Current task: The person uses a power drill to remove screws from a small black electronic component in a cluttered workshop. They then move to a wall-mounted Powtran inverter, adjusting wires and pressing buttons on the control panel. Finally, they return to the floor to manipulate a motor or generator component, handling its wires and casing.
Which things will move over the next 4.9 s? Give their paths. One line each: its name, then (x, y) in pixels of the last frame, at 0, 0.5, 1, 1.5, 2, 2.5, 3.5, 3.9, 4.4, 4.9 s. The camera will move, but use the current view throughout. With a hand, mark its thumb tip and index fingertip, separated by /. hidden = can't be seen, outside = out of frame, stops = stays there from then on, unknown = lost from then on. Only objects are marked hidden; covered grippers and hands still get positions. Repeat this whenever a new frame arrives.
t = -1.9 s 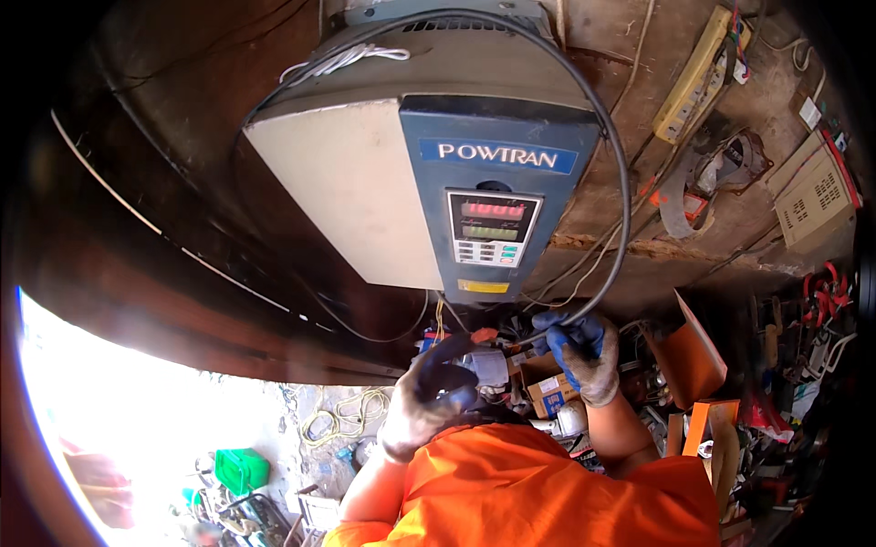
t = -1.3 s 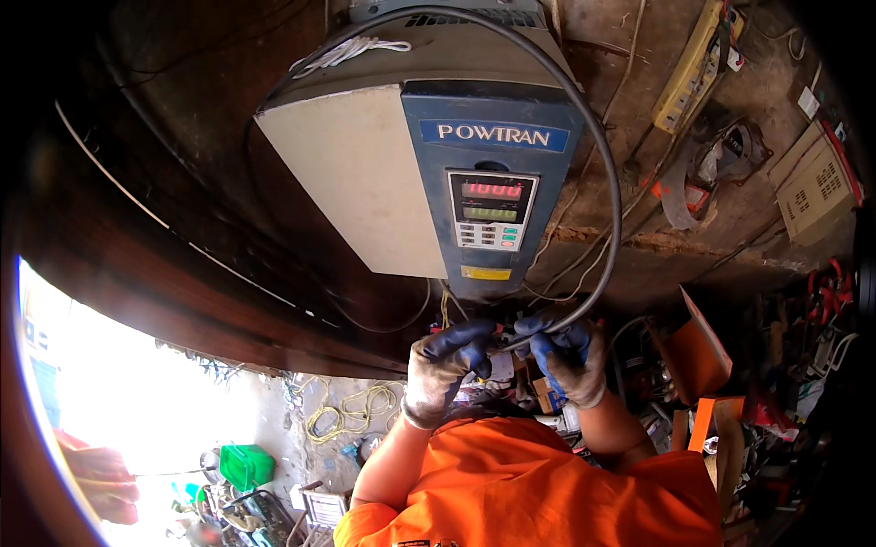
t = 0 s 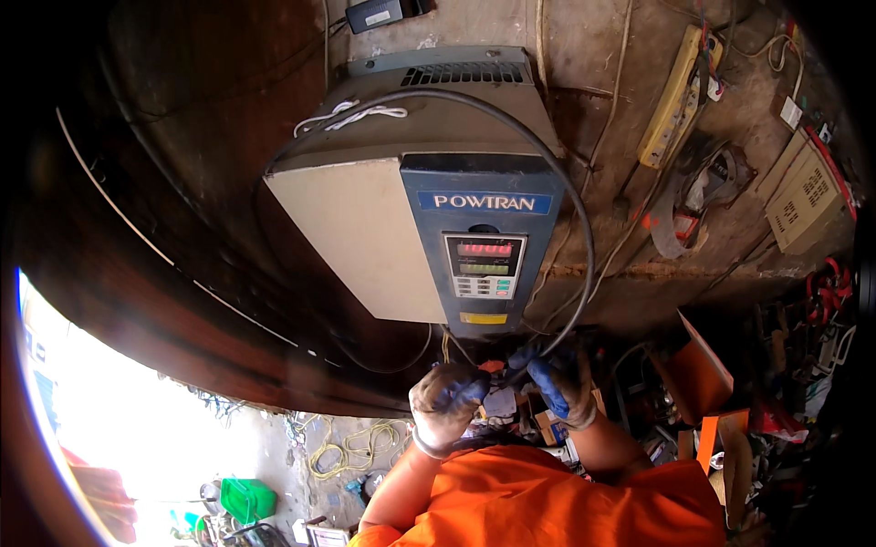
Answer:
thick black cable: (565, 178) (564, 176) (567, 168) (581, 172) (410, 64) (536, 43) hidden hidden hidden hidden
left hand: (484, 386)/(473, 380) (494, 389)/(483, 376) (504, 380)/(487, 370) (503, 373)/(491, 362) (508, 361)/(494, 344) (504, 353)/(487, 337) (493, 369)/(485, 360) (507, 371)/(496, 362) (511, 370)/(497, 363) (516, 376)/(502, 366)
right hand: (530, 371)/(532, 349) (543, 366)/(540, 340) (550, 355)/(542, 338) (601, 263)/(612, 191) (427, 71)/(435, 39) (578, 62)/(580, 49) (570, 138)/(560, 111) (613, 133)/(605, 104) (614, 132)/(600, 100) (624, 144)/(617, 115)

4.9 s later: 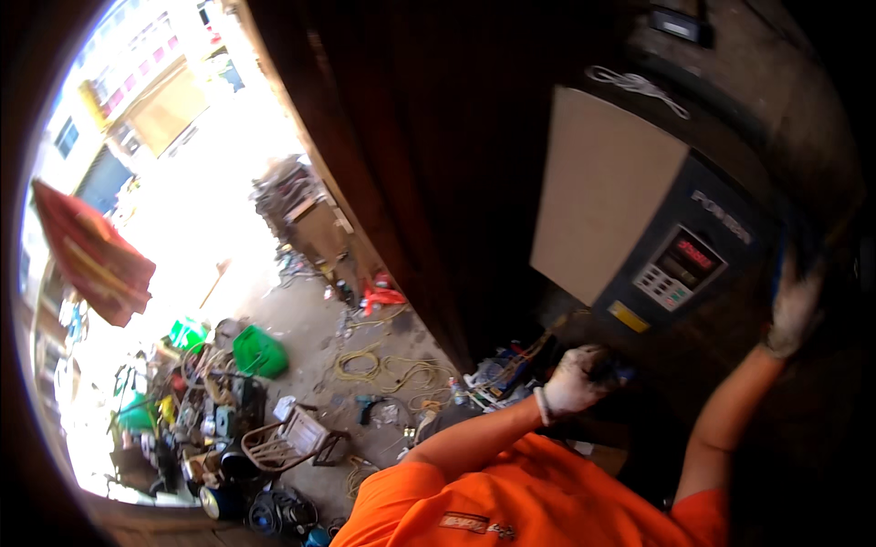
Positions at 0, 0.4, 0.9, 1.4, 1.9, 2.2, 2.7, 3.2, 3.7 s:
left hand: (617, 382)/(611, 367) (609, 382)/(612, 370) (614, 379)/(613, 369) (615, 382)/(608, 367) (627, 384)/(623, 370) (631, 382)/(626, 371) (633, 385)/(620, 372) (614, 370)/(615, 349) (435, 255)/(369, 210)
right hand: (789, 239)/(793, 215) (772, 219)/(771, 204) (772, 217)/(772, 201) (724, 391)/(731, 349) (636, 390)/(639, 379) (636, 390)/(648, 374) (644, 393)/(653, 374) (640, 383)/(644, 367) (631, 382)/(646, 352)

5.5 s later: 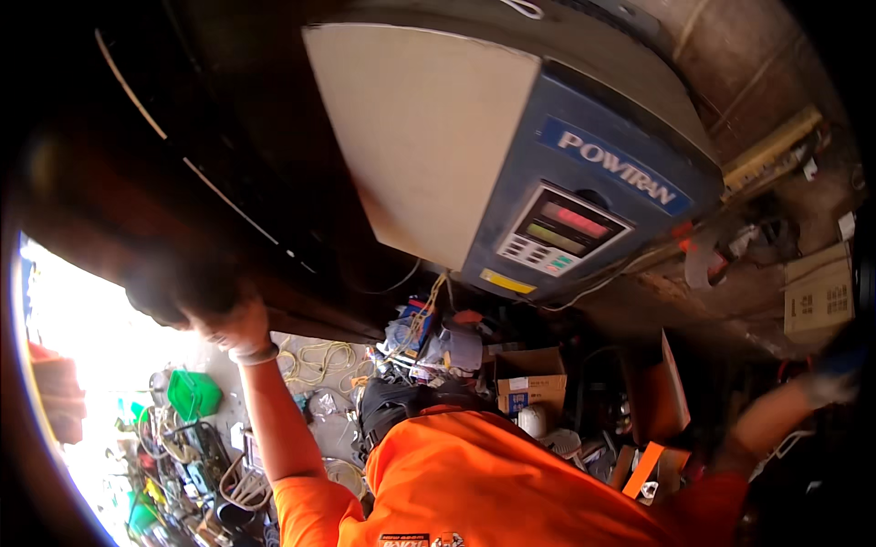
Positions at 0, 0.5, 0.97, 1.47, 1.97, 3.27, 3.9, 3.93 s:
left hand: (225, 272)/(173, 275) (227, 299)/(187, 284) (502, 364)/(499, 327) (499, 351)/(499, 329) (512, 352)/(512, 329) (518, 353)/(517, 335) (528, 350)/(528, 328) (529, 350)/(528, 327)
right hand: (824, 319)/(839, 285) (565, 324)/(562, 299) (553, 352)/(552, 326) (548, 348)/(549, 323) (560, 334)/(553, 311) (562, 326)/(551, 298) (571, 321)/(555, 294) (571, 320)/(555, 293)

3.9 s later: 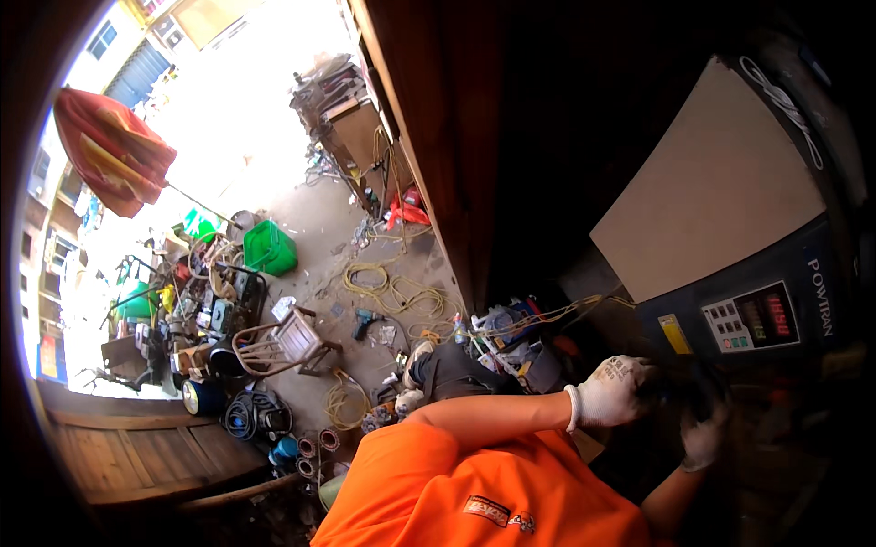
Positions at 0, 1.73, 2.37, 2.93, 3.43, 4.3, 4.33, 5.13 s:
left hand: (658, 399)/(668, 381) (360, 315)/(363, 312) (271, 361)/(277, 363) (250, 337)/(251, 341) (232, 261)/(235, 264) (262, 209)/(259, 213) (262, 210)/(259, 213) (313, 192)/(319, 191)
right hand: (694, 397)/(700, 366) (625, 427)/(646, 415) (459, 194)/(473, 181) (487, 208)/(507, 203) (531, 283)/(549, 279) (355, 333)/(362, 338) (356, 335)/(363, 339) (330, 310)/(340, 313)

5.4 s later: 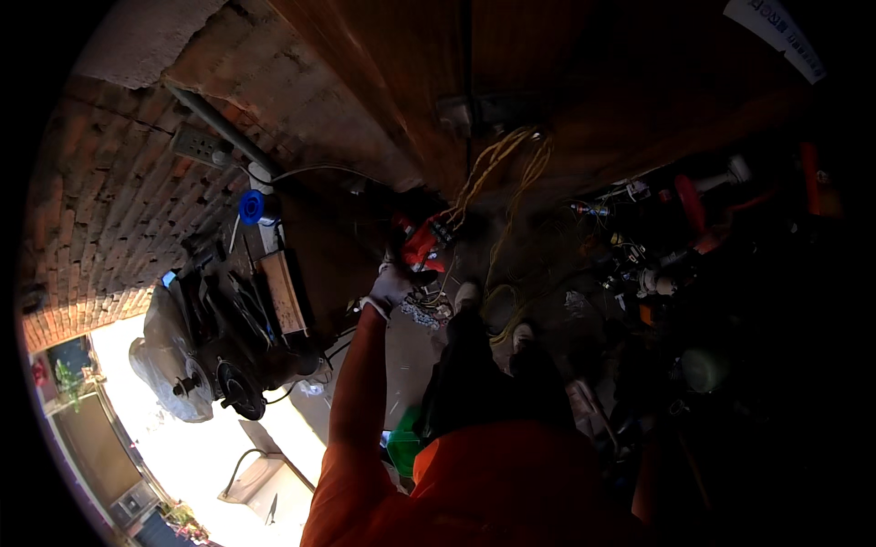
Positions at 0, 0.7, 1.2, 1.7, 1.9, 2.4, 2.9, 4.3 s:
teal cordless drill: hidden (549, 368) (530, 375) (535, 375) (533, 374) (533, 374) (535, 366) (536, 364)
small black terminal block: (441, 232) (449, 287) (456, 295) (459, 286) stops
long yellow wires: (500, 161) (511, 216) (516, 221) (521, 221) stops
left hand: (432, 281)/(409, 241) (446, 306)/(464, 278) (460, 294)/(477, 285) (479, 317)/(479, 292) (478, 316)/(477, 291) (479, 314)/(475, 285) (474, 313)/(476, 291) (472, 309)/(472, 286)
right hand: (630, 375)/(629, 355) (530, 388)/(526, 356) (512, 407)/(538, 347) (520, 404)/(542, 347) (519, 401)/(540, 345) (516, 398)/(535, 345) (523, 399)/(530, 351) (519, 395)/(525, 351)

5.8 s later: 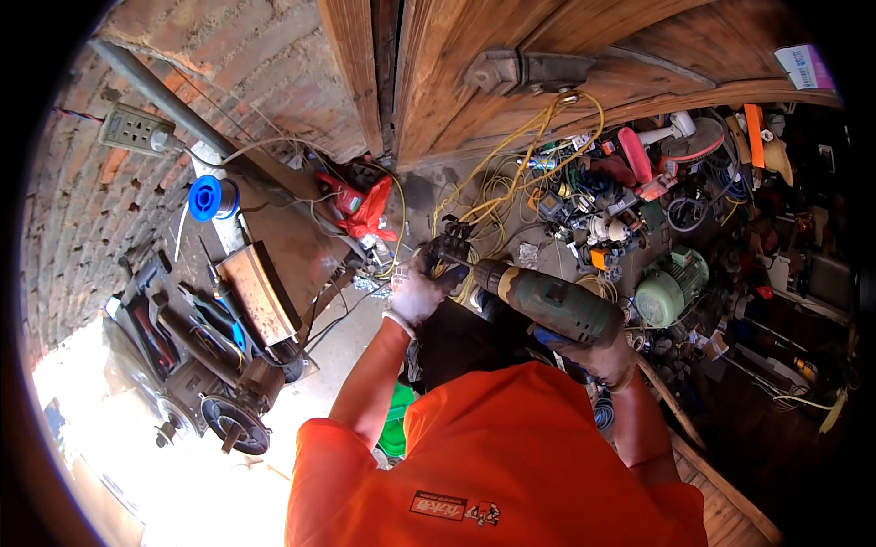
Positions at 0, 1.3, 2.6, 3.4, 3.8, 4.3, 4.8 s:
teal cordless drill: (554, 304) (544, 302) (583, 292) (523, 281) (605, 317) (602, 345) (607, 348)
small black terminal block: (453, 242) hidden (430, 258) (450, 293) (451, 269) (457, 269) (461, 272)
long yellow wires: (517, 178) (509, 208) stops
left hand: (460, 273)/(451, 246) (479, 296)/(478, 276) (434, 291)/(430, 265) (476, 302)/(471, 267) (454, 294)/(448, 250) (465, 284)/(464, 246) (481, 277)/(472, 246)
right hand: (545, 342)/(547, 298) (546, 338)/(545, 296) (590, 332)/(558, 300) (529, 325)/(509, 279) (593, 359)/(580, 319) (589, 386)/(586, 363) (594, 386)/(588, 363)

